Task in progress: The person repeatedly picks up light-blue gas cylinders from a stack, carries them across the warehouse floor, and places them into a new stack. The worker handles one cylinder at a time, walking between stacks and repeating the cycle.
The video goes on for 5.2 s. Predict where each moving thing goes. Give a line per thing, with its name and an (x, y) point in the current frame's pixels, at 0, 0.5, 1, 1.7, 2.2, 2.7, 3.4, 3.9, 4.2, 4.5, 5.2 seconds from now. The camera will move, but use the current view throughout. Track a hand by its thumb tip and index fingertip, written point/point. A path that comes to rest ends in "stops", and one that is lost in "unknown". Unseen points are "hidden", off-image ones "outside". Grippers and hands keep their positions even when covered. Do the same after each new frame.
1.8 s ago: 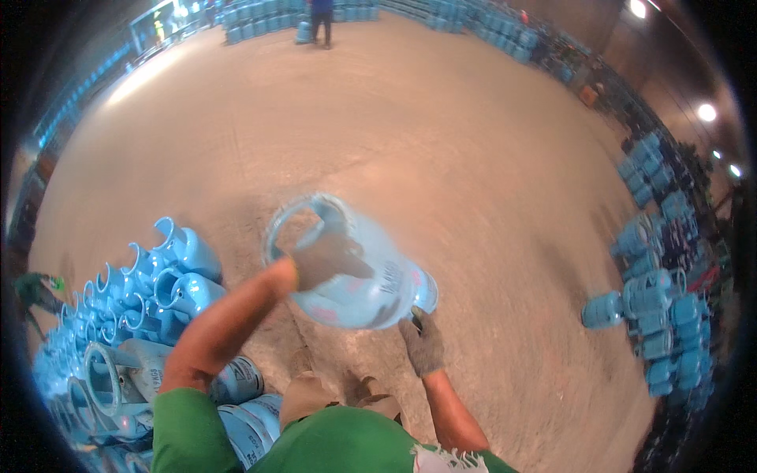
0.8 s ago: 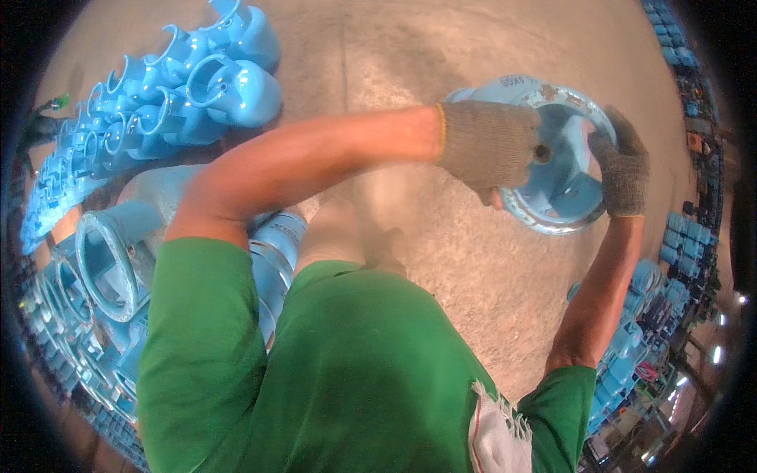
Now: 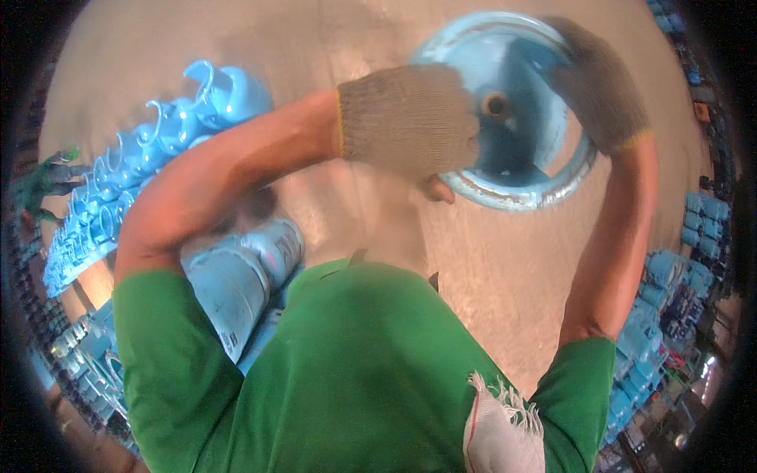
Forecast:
light-blue gas cylinder with chipped collar: (503, 109) outside outside outside outside outside hidden hidden hidden hidden hidden
light-blue gas cylinder: (449, 105) (477, 47) outside hidden hidden outside hidden hidden hidden hidden hidden
left hand: (444, 195)/(439, 148) outside outside outside unknown
right hand: (542, 63)/(534, 27) (485, 46)/(487, 59) outside outside unknown

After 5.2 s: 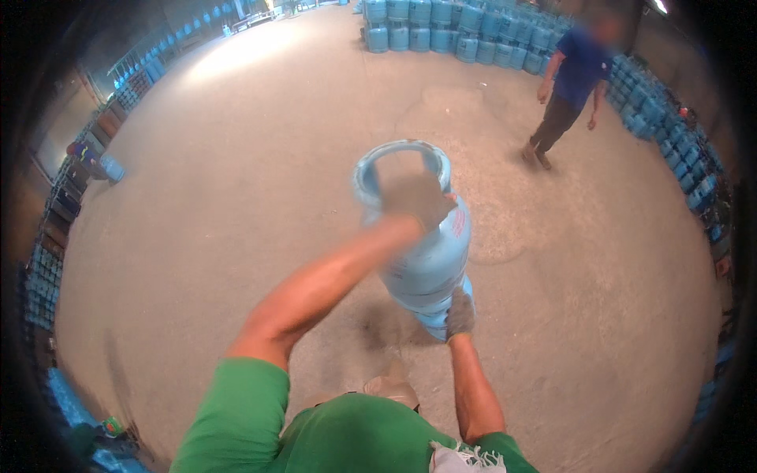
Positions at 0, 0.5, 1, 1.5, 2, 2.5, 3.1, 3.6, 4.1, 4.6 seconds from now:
light-blue gas cylinder with chipped collar: (419, 236) (400, 208) (408, 146) (414, 136) (419, 146) (436, 112) (451, 94) (442, 79) (435, 51) (433, 51)
light-blue gas cylinder: (440, 312) hidden hidden hidden hidden hidden (449, 179) (462, 157) (463, 134) (463, 115)
left hand: (456, 207)/(432, 195) (425, 157)/(416, 167) (441, 112)/(435, 131) (375, 143)/(380, 131) (439, 127)/(434, 134) (434, 92)/(429, 93) (438, 74)/(428, 69) (450, 50)/(449, 55) (424, 41)/(422, 42) (434, 36)/(426, 37)
right hand: (448, 298)/(453, 287) (461, 221)/(456, 223) (404, 149)/(432, 137) (418, 104)/(420, 99) (448, 149)/(459, 147) (450, 93)/(455, 88) (472, 103)/(480, 114) (445, 90)/(452, 98) (433, 36)/(438, 34) (449, 56)/(451, 63)

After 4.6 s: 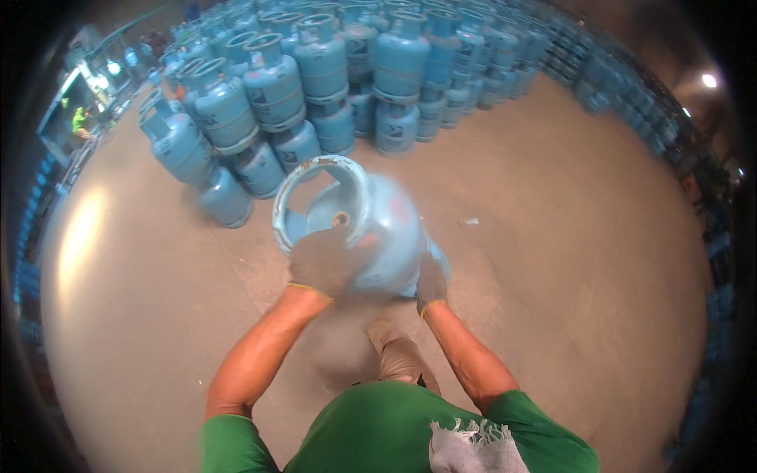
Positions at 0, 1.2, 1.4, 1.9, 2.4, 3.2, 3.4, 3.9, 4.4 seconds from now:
light-blue gas cylinder with chipped collar: (361, 231) (321, 80) (326, 69) (352, 58) (355, 70) hidden hidden hidden hidden
light-blue gas cylinder: (431, 263) (358, 156) (357, 148) (357, 144) (357, 144) hidden hidden hidden hidden
left hand: (375, 252)/(342, 244) (327, 42)/(327, 50) (342, 48)/(340, 43) (365, 34)/(362, 24) (347, 189)/(345, 188) (507, 318)/(508, 306) (528, 390)/(530, 382) (565, 392)/(561, 380) (574, 429)/(571, 420)
right hand: (415, 247)/(416, 246) (395, 241)/(412, 246) (380, 229)/(396, 234) (403, 292)/(404, 304) (384, 322)/(385, 333) (393, 458)/(403, 463) (402, 444)/(407, 449) outside outside

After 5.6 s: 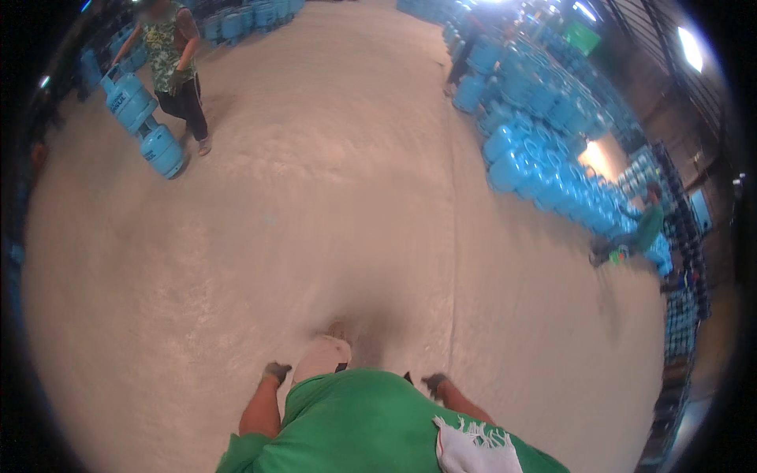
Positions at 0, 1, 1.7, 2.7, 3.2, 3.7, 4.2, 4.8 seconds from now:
left hand: (296, 371)/(284, 368) (285, 252)/(284, 257) (304, 84)/(296, 88) (336, 43)/(330, 48) outside outside outside outside
right hand: (416, 382)/(424, 384) (384, 144)/(387, 148) (392, 136)/(394, 141) (393, 70)/(393, 73) (402, 41)/(403, 43) outside outside outside

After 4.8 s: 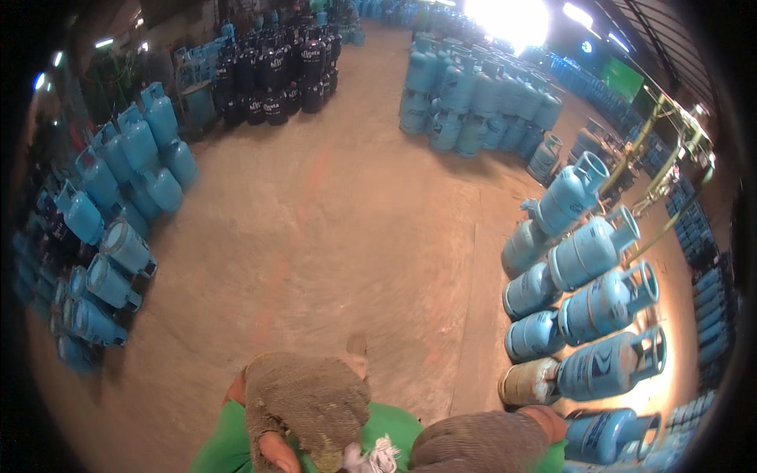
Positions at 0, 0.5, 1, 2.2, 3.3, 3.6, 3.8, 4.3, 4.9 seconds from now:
light-blue gas cylinder marked 14.4: (457, 85) (457, 85) (457, 85) (457, 85) (460, 78) (461, 79) (462, 79) (456, 82) (430, 147)
left hand: outside/(343, 468) (442, 134)/(456, 150) (435, 153)/(429, 157) (469, 71)/(465, 73) (474, 67)/(469, 65) (476, 68)/(470, 69) (475, 68)/(472, 69) (456, 77)/(453, 79) (436, 148)/(436, 150)
right hand: (480, 404)/(471, 366) (498, 179)/(497, 172) (475, 200)/(479, 202) (505, 195)/(505, 198) (488, 103)/(484, 109) (499, 102)/(503, 106) (484, 113)/(482, 119) (501, 138)/(503, 144) (500, 135)/(502, 139)

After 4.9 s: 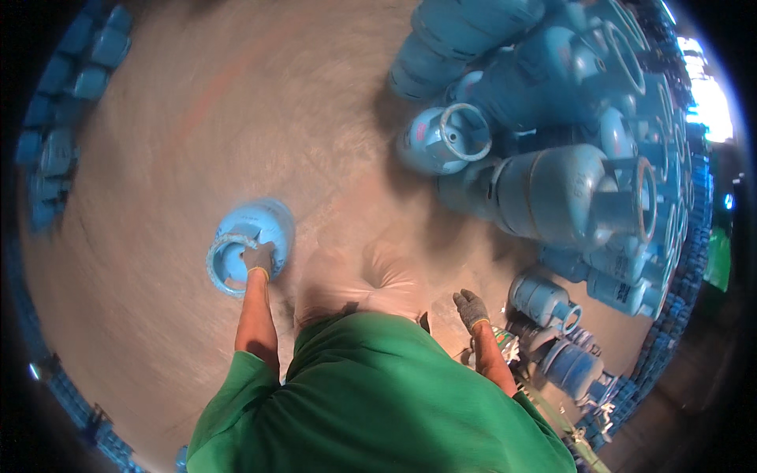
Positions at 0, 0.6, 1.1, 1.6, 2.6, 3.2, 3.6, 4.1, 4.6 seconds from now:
light-blue gas cylinder marked 14.4: (252, 242) (248, 286) (248, 286) (248, 286) (248, 286) (248, 286) (256, 286) (258, 292) hidden
light-blue gas cylinder with pink mark: (440, 140) (437, 139) (437, 134) (313, 193) (186, 324) (192, 342) (181, 358) (187, 323) (198, 326)
left hand: (270, 242)/(268, 248) (315, 316)/(313, 312) (368, 341)/(364, 342) (328, 311)/(327, 307) (223, 366)/(219, 352) (143, 406)/(149, 393) (144, 394)/(153, 388) (139, 390)/(150, 380) (199, 409)/(202, 408)
right hand: (454, 295)/(461, 291) (462, 164)/(470, 141) (454, 150)/(451, 144) (313, 187)/(324, 183) (195, 416)/(173, 397) (132, 341)/(128, 328) (188, 282)/(194, 297) (189, 294)/(197, 283) (189, 301)/(195, 304)

